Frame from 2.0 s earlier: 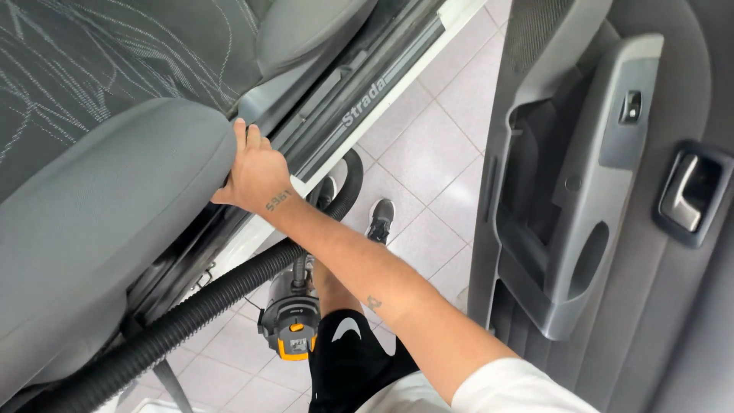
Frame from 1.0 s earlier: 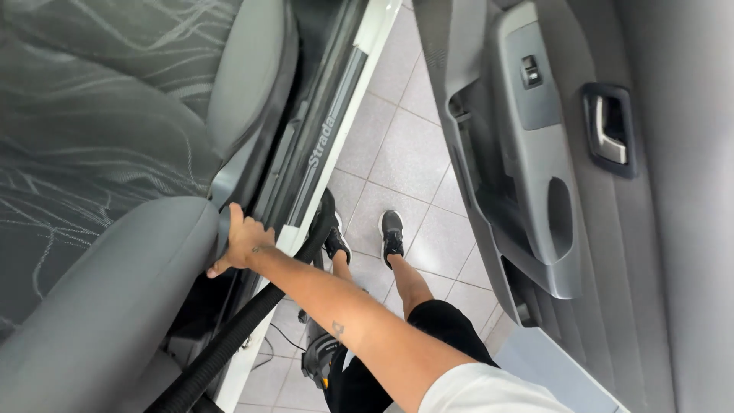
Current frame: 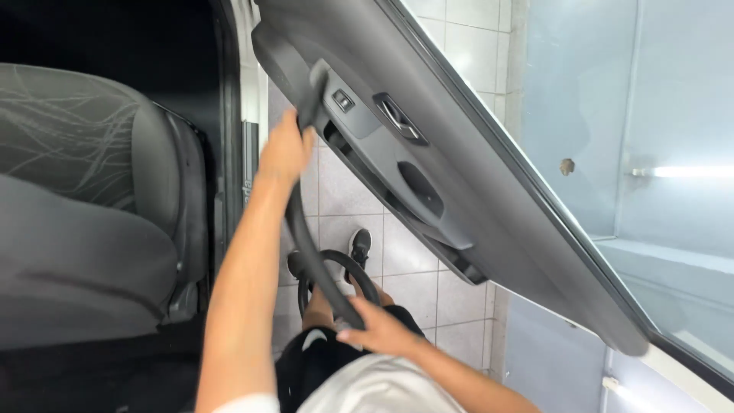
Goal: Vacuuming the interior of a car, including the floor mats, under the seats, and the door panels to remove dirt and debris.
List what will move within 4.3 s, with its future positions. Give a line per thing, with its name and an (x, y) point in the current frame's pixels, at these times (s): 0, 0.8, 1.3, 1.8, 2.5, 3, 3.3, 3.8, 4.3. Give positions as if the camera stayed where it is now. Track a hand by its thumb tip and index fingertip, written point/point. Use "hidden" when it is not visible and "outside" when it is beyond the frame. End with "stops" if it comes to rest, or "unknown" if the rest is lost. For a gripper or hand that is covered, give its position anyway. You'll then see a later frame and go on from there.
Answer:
black vacuum hose with crevice nozzle: (304, 243) (330, 280) (243, 169) (243, 205) (332, 220) (384, 228) (411, 233) (267, 232) (219, 200)
left hand: (309, 133)/(300, 115) (363, 201)/(348, 178) (272, 13)/outside (312, 75)/(299, 41) (546, 305)/(538, 274) (538, 302)/(532, 276) (422, 240)/(414, 200) (310, 144)/(297, 129) (286, 111)/(274, 99)
right hand: (341, 334)/(339, 308) (482, 362)/(477, 353) (435, 356)/(436, 351) (407, 371)/(405, 365) outside outside outside/(468, 411) outside outside

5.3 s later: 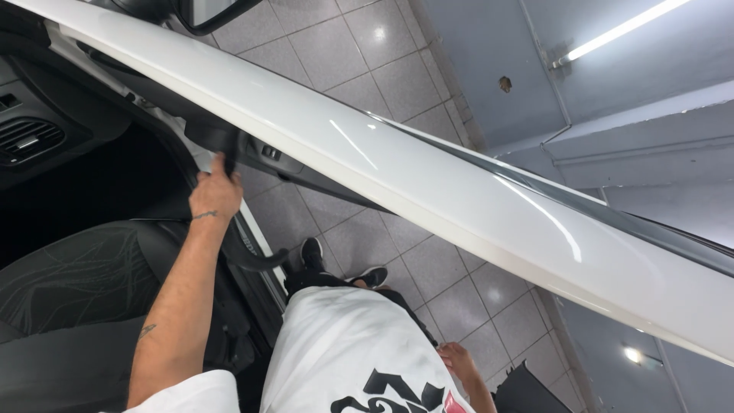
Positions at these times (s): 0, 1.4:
black vacuum hose with crevice nozzle: (237, 252) (330, 288)
left hand: (242, 174)/(228, 155) (386, 241)/(377, 223)
right hand: (441, 345)/(439, 348) (491, 320)/(487, 323)

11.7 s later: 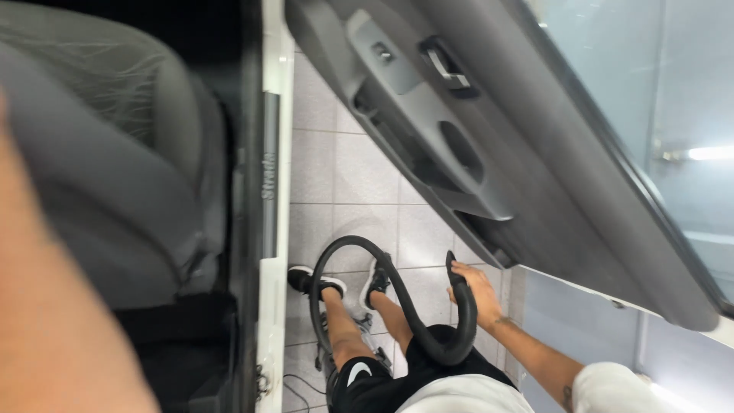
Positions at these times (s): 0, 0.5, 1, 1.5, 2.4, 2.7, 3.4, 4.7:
black vacuum hose with crevice nozzle: (413, 321) (372, 359) (371, 340) (284, 359) outside (88, 369) (75, 293) outside
grey front car seat: (115, 184) (113, 140) stops
left hand: (42, 14)/(52, 29) (253, 246)/(256, 238) (342, 319)/(340, 299) (275, 375)/(265, 356) outside outside outside outside
right hand: (450, 289)/(453, 270) (369, 301)/(371, 279) (360, 294)/(339, 284) (264, 302)/(231, 288) outside outside outside outside

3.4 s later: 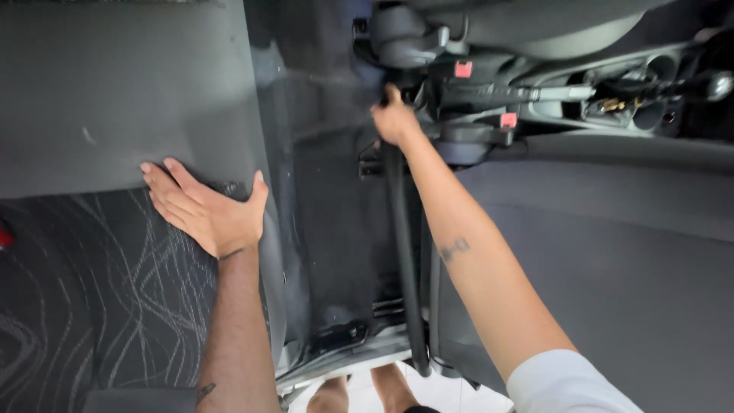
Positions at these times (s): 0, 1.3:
black vacuum hose with crevice nozzle: (400, 229) (514, 316)
left hand: (258, 167)/(168, 160) (384, 249)/(390, 225)
right hand: (374, 105)/(387, 84) (503, 343)/(524, 317)

